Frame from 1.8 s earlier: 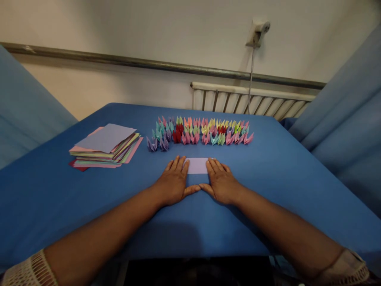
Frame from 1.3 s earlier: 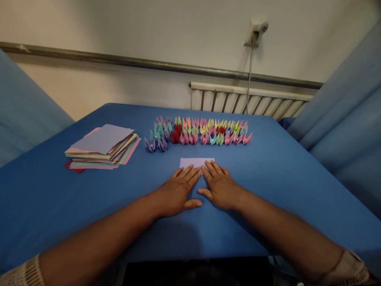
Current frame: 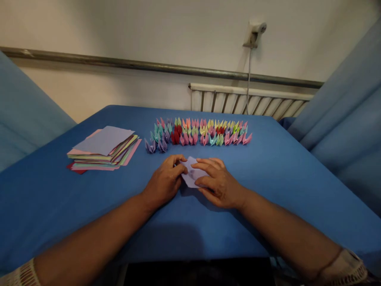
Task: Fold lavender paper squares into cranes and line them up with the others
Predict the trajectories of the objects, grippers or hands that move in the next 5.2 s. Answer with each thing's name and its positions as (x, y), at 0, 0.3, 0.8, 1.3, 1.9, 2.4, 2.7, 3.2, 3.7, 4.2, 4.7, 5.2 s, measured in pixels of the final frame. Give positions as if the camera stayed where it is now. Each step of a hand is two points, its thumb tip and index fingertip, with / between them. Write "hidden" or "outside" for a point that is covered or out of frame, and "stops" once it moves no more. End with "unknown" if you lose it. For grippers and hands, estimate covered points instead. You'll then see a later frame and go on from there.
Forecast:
lavender origami paper: (192, 172) (193, 173) (195, 174) (196, 166) (196, 162) (197, 167) (196, 163) (195, 167) (196, 167) (196, 160) (192, 153) (193, 158)
left hand: (181, 175)/(188, 172) (179, 174)/(182, 170) (183, 179)/(189, 170) (186, 172)/(181, 174) (196, 185)/(202, 167) (195, 187)/(185, 164) (197, 201)/(196, 173) (182, 182)/(178, 177) (189, 170)/(184, 159) (191, 165)/(184, 164) (184, 156)/(184, 154) (187, 158)/(187, 156)
right hand: (203, 187)/(195, 184) (219, 173)/(203, 161) (212, 177)/(200, 174) (208, 169)/(208, 166) (191, 193)/(191, 170) (200, 178)/(209, 159) (194, 196)/(196, 171) (211, 169)/(217, 164) (204, 171)/(207, 154) (205, 163)/(207, 152) (203, 155)/(204, 156) (200, 162)/(201, 161)

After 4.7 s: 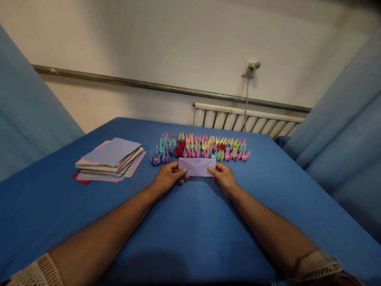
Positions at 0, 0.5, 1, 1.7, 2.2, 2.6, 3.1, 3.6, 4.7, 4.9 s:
lavender origami paper: (197, 167) (198, 172) (202, 176) (202, 178) (204, 174) (202, 183) (201, 178) (201, 178) (201, 185) (200, 185)
left hand: (190, 169)/(189, 168) (193, 172)/(192, 169) (200, 180)/(199, 177) (197, 178)/(195, 178) (201, 181)/(197, 171) (200, 179)/(195, 179) (197, 179)/(197, 174) (195, 183)/(199, 178) (195, 195)/(197, 193) (196, 193)/(194, 193)
right hand: (207, 169)/(208, 170) (205, 176)/(205, 175) (202, 178)/(202, 175) (202, 194)/(196, 184) (201, 183)/(196, 177) (203, 181)/(205, 181) (202, 179)/(206, 178) (205, 178)/(209, 174) (209, 195)/(205, 192) (206, 195)/(206, 192)

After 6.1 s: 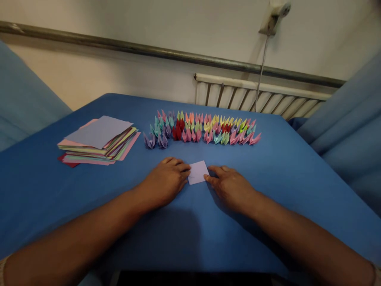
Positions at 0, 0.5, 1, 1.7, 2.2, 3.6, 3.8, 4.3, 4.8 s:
left hand: (191, 179)/(193, 177) (198, 186)/(199, 181) (192, 175)/(194, 177) (193, 180)/(196, 178) (190, 176)/(191, 178) (189, 165)/(188, 168) (189, 174)/(193, 174) (180, 170)/(184, 165) (187, 166)/(184, 164)
right hand: (214, 183)/(204, 177) (209, 180)/(203, 178) (208, 169)/(204, 168) (207, 179)/(201, 177) (201, 173)/(202, 174) (202, 180)/(198, 174) (201, 183)/(194, 173) stops

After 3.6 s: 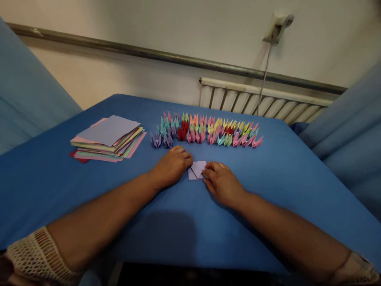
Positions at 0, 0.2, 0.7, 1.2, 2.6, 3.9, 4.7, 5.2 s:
left hand: (193, 165)/(192, 167) (193, 173)/(196, 173) (184, 169)/(188, 164) (191, 165)/(188, 163) (196, 180)/(201, 178) (197, 169)/(194, 170) (193, 175)/(196, 176) (195, 184)/(201, 171)
right hand: (205, 179)/(201, 174) (204, 182)/(197, 173) (205, 184)/(197, 175) (204, 183)/(197, 175) (203, 181)/(200, 173) (206, 171)/(207, 174) (211, 180)/(201, 172) (211, 179)/(202, 171)

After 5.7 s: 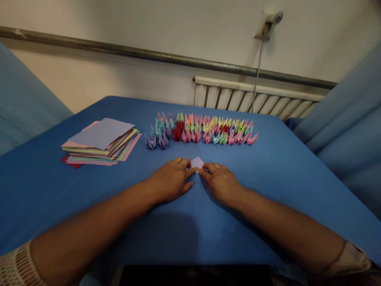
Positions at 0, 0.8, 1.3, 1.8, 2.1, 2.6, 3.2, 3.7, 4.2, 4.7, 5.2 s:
lavender origami paper: (197, 164) (197, 166) (198, 166) (194, 172) (195, 164) (198, 168) (197, 171) (198, 173) (199, 171) (201, 165) (201, 172)
left hand: (192, 184)/(198, 173) (195, 170)/(191, 165) (198, 170)/(203, 160) (193, 174)/(194, 167) (199, 165)/(196, 154) (203, 168)/(202, 166) (202, 163)/(198, 164) (203, 166)/(199, 164) (203, 166)/(200, 164) (202, 166)/(200, 153) (207, 177)/(205, 155)
right hand: (208, 178)/(197, 172) (206, 175)/(201, 173) (202, 174)/(200, 173) (203, 173)/(202, 164) (200, 170)/(202, 161) (202, 167)/(206, 170) (202, 167)/(206, 171) (201, 169)/(203, 173) (203, 167)/(202, 163) (205, 165)/(205, 160) (206, 163)/(206, 171)

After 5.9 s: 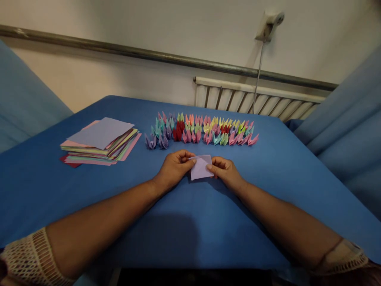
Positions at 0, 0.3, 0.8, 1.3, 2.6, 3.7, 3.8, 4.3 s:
lavender origami paper: (202, 167) (205, 160) (204, 152) (201, 148) (205, 154) (199, 153) stops
left hand: (200, 160)/(196, 159) (202, 162)/(197, 158) (203, 154)/(204, 146) (198, 152)/(199, 143) (206, 164)/(204, 150) (195, 150)/(191, 152) (195, 150)/(190, 152) (192, 150)/(188, 148)
right hand: (206, 166)/(208, 170) (211, 154)/(213, 159) (210, 145)/(211, 149) (205, 156)/(204, 148) (203, 154)/(204, 150) (204, 156)/(203, 140) (205, 155)/(202, 142) (207, 154)/(200, 147)

